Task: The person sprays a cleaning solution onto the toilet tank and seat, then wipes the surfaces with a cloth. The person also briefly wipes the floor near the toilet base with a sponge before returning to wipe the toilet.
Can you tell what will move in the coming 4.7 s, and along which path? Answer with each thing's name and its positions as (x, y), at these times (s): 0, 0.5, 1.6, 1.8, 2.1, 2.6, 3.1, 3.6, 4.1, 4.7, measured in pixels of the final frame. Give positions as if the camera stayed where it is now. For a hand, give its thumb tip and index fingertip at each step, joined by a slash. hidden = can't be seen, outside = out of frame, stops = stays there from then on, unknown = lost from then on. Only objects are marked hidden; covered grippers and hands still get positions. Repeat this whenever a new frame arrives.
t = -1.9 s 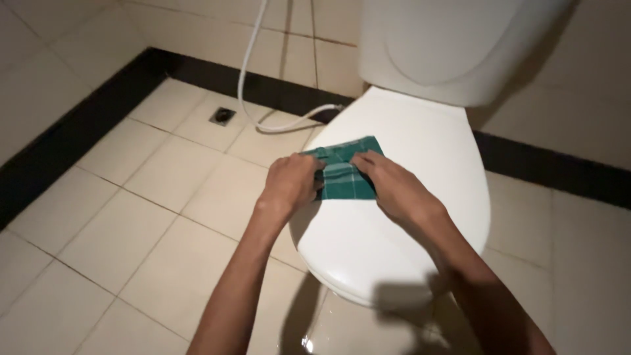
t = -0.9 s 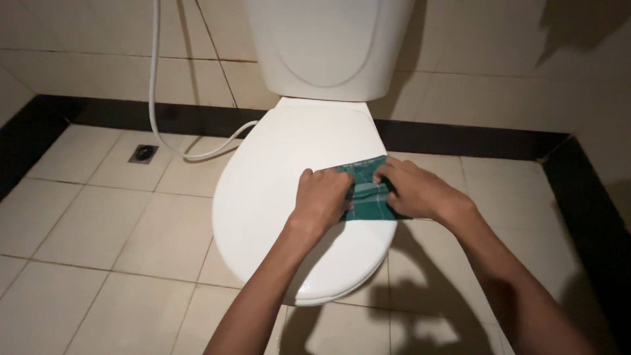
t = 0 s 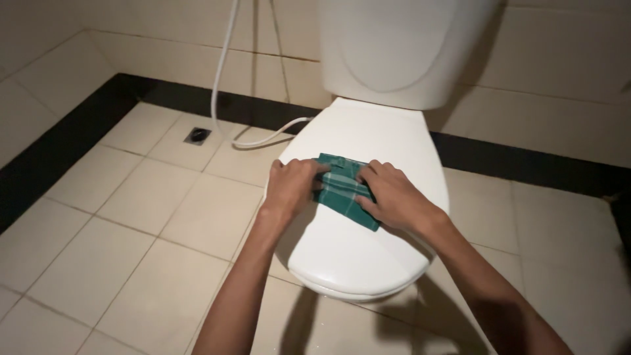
green plaid cloth: (345, 188) (300, 188) (357, 195) (375, 196) (378, 194) (373, 176) (368, 166) (366, 164) (367, 166) (337, 173)
left hand: (315, 182)/(326, 170) (269, 191)/(275, 175) (325, 189)/(336, 174) (345, 193)/(349, 182) (354, 194)/(354, 181) (354, 176)/(350, 161) (350, 171)/(346, 155) (350, 171)/(345, 156) (347, 174)/(344, 157) (312, 186)/(311, 165)
right hand: (358, 202)/(363, 184) (311, 197)/(311, 179) (378, 211)/(379, 193) (396, 210)/(397, 191) (402, 207)/(400, 188) (394, 182)/(392, 166) (389, 172)/(389, 156) (388, 172)/(388, 156) (388, 173)/(386, 156) (356, 177)/(353, 161)

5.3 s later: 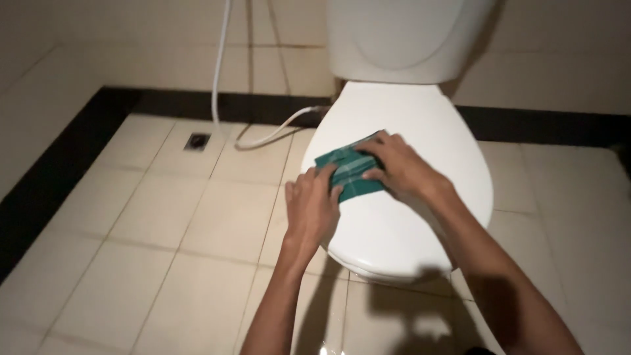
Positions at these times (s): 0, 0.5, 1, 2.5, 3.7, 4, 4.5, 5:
green plaid cloth: (351, 169) (373, 183) (449, 214) (397, 242) (347, 217) (351, 229) (382, 242) (458, 272)
left hand: (338, 190)/(333, 167) (361, 210)/(354, 190) (434, 239)/(427, 216) (372, 251)/(375, 221) (330, 230)/(325, 203) (340, 254)/(337, 211) (360, 265)/(356, 227) (424, 296)/(424, 259)
right hand: (365, 181)/(357, 149) (389, 198)/(386, 172) (472, 231)/(469, 202) (402, 269)/(422, 224) (361, 230)/(358, 197) (369, 242)/(359, 211) (395, 256)/(387, 225) (475, 299)/(461, 252)

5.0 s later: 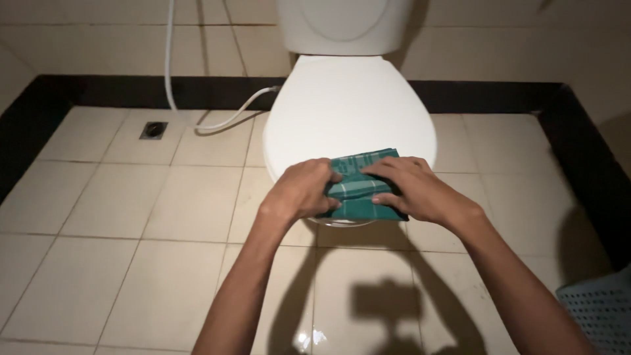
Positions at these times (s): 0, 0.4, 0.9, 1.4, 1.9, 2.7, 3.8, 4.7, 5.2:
green plaid cloth: (361, 185) (397, 176) (394, 159) (364, 160) (352, 167) (352, 163) (351, 160) (354, 164) (356, 160)
left hand: (334, 207)/(335, 180) (371, 196)/(369, 168) (370, 174)/(366, 148) (343, 173)/(337, 150) (330, 182)/(326, 160) (337, 190)/(334, 149) (336, 181)/(333, 146) (330, 191)/(337, 148) (330, 178)/(336, 147)
right hand: (373, 204)/(364, 171) (411, 187)/(401, 159) (411, 164)/(417, 140) (383, 167)/(386, 144) (370, 176)/(370, 149) (366, 170)/(363, 145) (365, 166)/(365, 140) (366, 178)/(366, 144) (364, 173)/(366, 146)

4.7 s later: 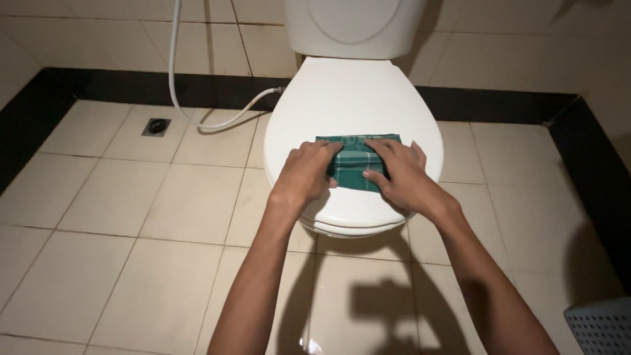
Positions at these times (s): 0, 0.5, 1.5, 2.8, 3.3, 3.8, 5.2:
green plaid cloth: (355, 161) (358, 157) (362, 117) hidden outside outside hidden
left hand: (330, 188)/(339, 144) (331, 174)/(338, 144) (331, 139)/(342, 103) unknown
right hand: (367, 176)/(368, 142) (365, 170)/(368, 144) (381, 130)/(378, 102) unknown

